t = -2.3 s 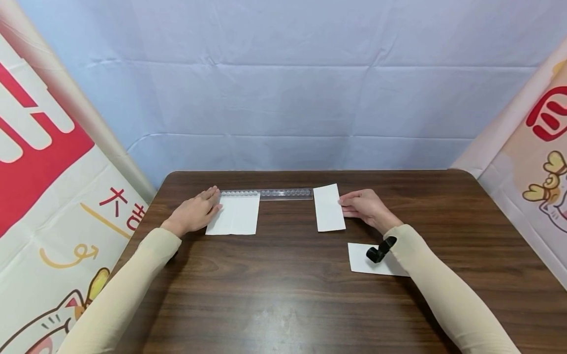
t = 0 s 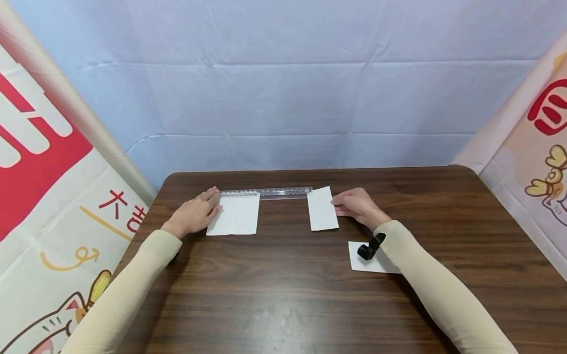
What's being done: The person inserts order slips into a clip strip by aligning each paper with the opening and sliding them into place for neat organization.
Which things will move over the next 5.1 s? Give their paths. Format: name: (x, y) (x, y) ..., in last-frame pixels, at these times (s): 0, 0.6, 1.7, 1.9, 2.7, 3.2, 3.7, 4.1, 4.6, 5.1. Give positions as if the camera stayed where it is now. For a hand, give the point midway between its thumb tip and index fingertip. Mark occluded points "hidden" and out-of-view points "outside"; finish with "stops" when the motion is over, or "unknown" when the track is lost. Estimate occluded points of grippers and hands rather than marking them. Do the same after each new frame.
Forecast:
white paper order slip: (322, 208) (319, 209) (311, 209) (310, 209) (302, 210) (298, 210) (295, 209) (291, 209) stops
right hand: (337, 201) (334, 201) (326, 203) (324, 203) (318, 204) (314, 203) (311, 203) (308, 203) (304, 204) (303, 204)

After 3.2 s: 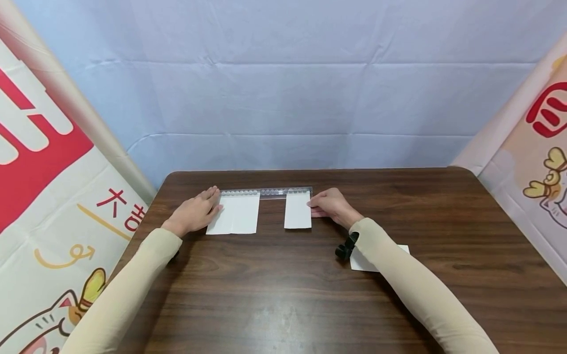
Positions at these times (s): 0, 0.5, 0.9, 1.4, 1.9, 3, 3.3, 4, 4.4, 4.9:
white paper order slip: (298, 209) (295, 208) (291, 209) (287, 209) (287, 210) (282, 209) (281, 209) (275, 209) stops
right hand: (314, 203) (311, 203) (307, 203) (304, 204) (303, 204) (298, 203) (297, 203) (291, 203) stops

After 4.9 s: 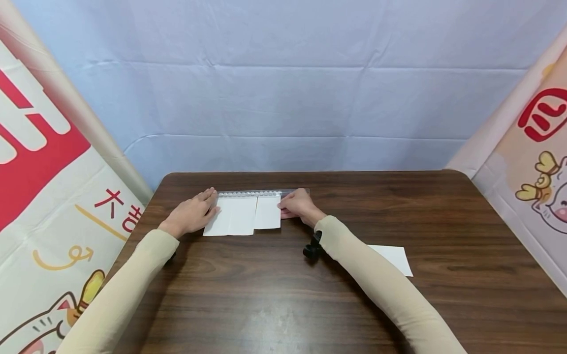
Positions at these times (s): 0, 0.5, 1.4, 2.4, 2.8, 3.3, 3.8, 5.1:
right hand: (284, 205) (283, 206) (284, 206) (299, 205) (310, 206) (326, 215) (351, 226) (366, 252)

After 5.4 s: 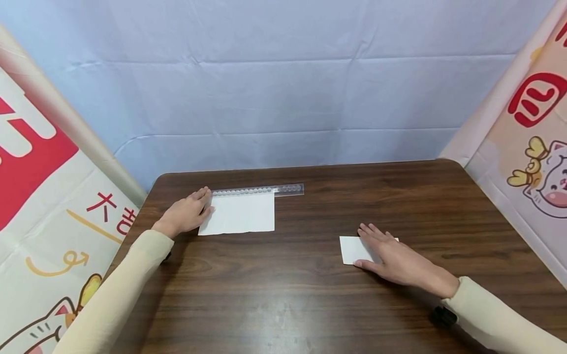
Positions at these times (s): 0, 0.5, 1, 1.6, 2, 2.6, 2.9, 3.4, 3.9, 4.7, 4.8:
white paper order slip: (374, 251) (374, 251) (374, 251) (372, 254) (363, 245) (356, 226) (347, 219) (338, 207) (331, 202) (322, 200) (321, 201)
right hand: (362, 244) (361, 245) (361, 246) (368, 239) (369, 228) (366, 212) (359, 205) (351, 196) (345, 192) (337, 193) (337, 193)

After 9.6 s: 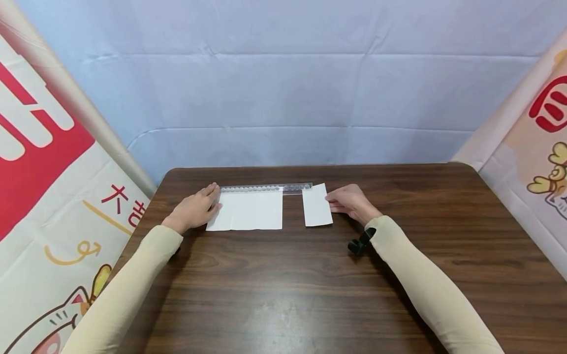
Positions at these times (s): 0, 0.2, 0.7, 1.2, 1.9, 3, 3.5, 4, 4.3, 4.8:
white paper order slip: (316, 206) (316, 205) (313, 211) (311, 211) (306, 208) (299, 210) stops
right hand: (332, 197) (330, 197) (329, 203) (327, 204) (322, 201) (315, 203) stops

